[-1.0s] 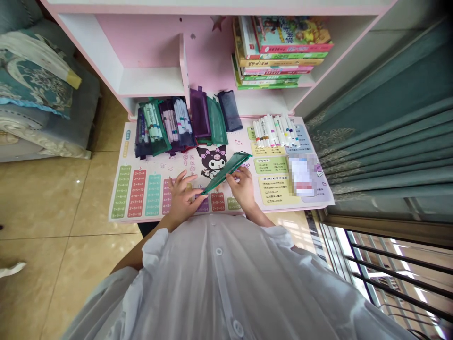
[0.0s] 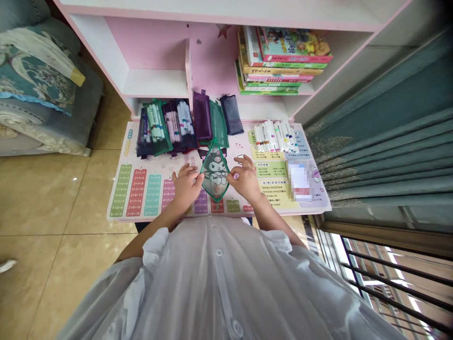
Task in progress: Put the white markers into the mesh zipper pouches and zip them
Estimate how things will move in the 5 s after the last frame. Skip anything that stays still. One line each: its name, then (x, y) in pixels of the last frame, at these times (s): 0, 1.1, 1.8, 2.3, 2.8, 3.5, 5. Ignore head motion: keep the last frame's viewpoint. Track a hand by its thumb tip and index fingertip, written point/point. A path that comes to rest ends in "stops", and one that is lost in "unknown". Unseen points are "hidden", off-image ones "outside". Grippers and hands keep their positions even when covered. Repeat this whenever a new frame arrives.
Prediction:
white marker: hidden hidden (257, 136) (218, 171) (213, 174) (211, 179) hidden
white marker: hidden hidden hidden hidden hidden (260, 134) (214, 173)
right hand: (229, 175)/(229, 180) (258, 144)/(258, 145) (255, 149)/(254, 150) (220, 183)/(222, 189) (215, 188)/(217, 189) (260, 146)/(261, 147) (218, 186)/(221, 190)

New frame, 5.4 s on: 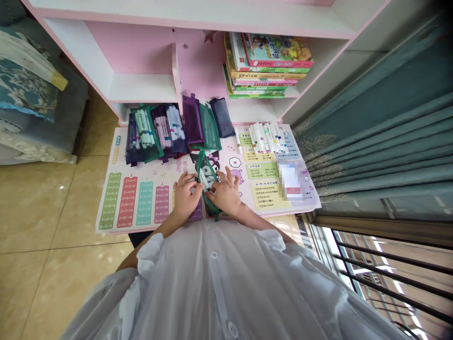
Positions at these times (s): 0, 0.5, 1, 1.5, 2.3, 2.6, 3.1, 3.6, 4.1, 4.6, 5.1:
white marker: (239, 143) (239, 143) (239, 143) (240, 144) (209, 177) (205, 179) (203, 180) (205, 183) (205, 183) (205, 183) hidden
white marker: hidden hidden hidden hidden hidden hidden hidden hidden (251, 136) (251, 136) (221, 167)
right hand: (208, 192)/(211, 192) (223, 168)/(224, 170) (239, 149)/(242, 149) (240, 156)/(240, 156) (214, 191)/(217, 195) (210, 191)/(212, 194) (206, 193)/(209, 193) (249, 150)/(250, 149) (258, 146)/(262, 147) (257, 148)/(258, 150) (231, 181)/(234, 186)

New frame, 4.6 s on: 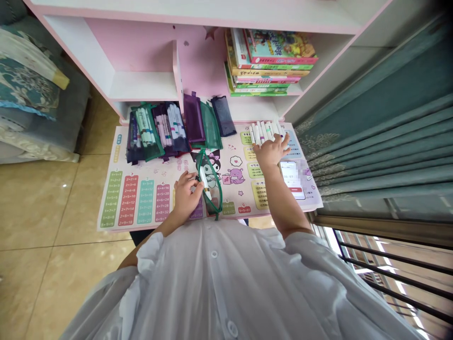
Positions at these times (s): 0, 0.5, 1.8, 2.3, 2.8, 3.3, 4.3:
white marker: (253, 135) (222, 166) (209, 183) (209, 183) (209, 183) hidden hidden
white marker: hidden hidden (252, 135) (251, 136) (244, 143) (212, 174) (210, 182)
right hand: (258, 147)/(260, 149) (232, 180)/(234, 185) (244, 154)/(243, 155) (252, 148)/(253, 149) (245, 157)/(245, 161) (218, 188)/(221, 192) (218, 173)/(222, 176)

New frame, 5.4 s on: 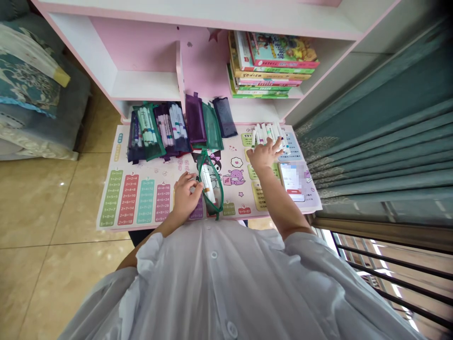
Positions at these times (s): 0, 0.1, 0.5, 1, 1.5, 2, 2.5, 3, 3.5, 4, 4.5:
white marker: (253, 138) (252, 139) (222, 167) (210, 179) (208, 178) (210, 182) hidden hidden hidden hidden hidden
white marker: hidden hidden hidden hidden hidden (250, 137) (248, 138) (234, 150) (211, 182) stops
right hand: (252, 151)/(253, 153) (250, 153)/(251, 155) (227, 181)/(229, 187) (217, 191)/(221, 196) (211, 192)/(215, 196) (239, 158)/(241, 160) (249, 150)/(252, 151) (238, 167)/(240, 173) (216, 195)/(219, 200) (208, 195)/(213, 199) (245, 154)/(246, 153)

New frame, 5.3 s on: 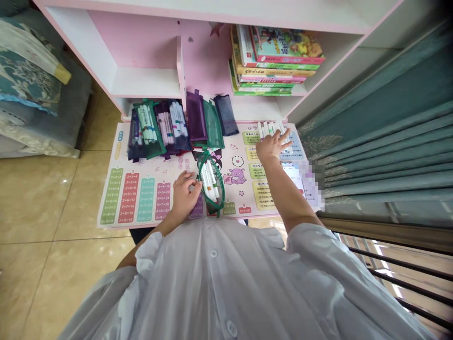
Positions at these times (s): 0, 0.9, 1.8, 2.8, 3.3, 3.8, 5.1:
green mesh zipper pouch: (211, 183) (211, 183) (208, 182) (200, 183) (196, 185) (197, 180) (188, 174)
white marker: (260, 131) (235, 159) (211, 177) hidden hidden hidden hidden
left hand: (200, 182)/(198, 189) (198, 182)/(197, 189) (195, 183)/(195, 186) (190, 180)/(192, 185) (184, 179)/(187, 182) (187, 169)/(189, 173) (217, 176)/(217, 181)
right hand: (262, 142)/(261, 145) (238, 174)/(238, 179) (217, 182)/(217, 185) (216, 158)/(205, 151) (212, 161)/(208, 162) (218, 179)/(221, 179) (220, 183)/(219, 183)

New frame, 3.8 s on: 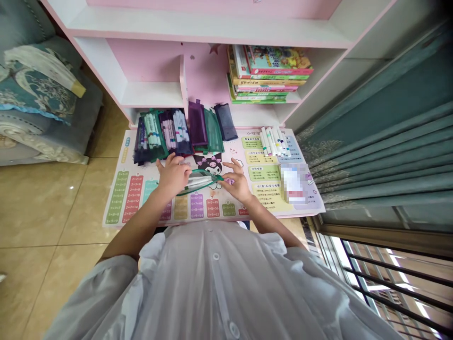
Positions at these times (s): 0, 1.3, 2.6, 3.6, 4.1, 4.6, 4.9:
green mesh zipper pouch: (198, 182) (189, 176) (191, 179) (196, 177) (198, 178) (202, 180) (202, 180)
left hand: (188, 171)/(191, 175) (217, 178)/(217, 183) (206, 179)/(206, 184) (200, 176)/(200, 183) (198, 175)/(198, 182) (190, 174)/(190, 179) (188, 174)/(187, 179)

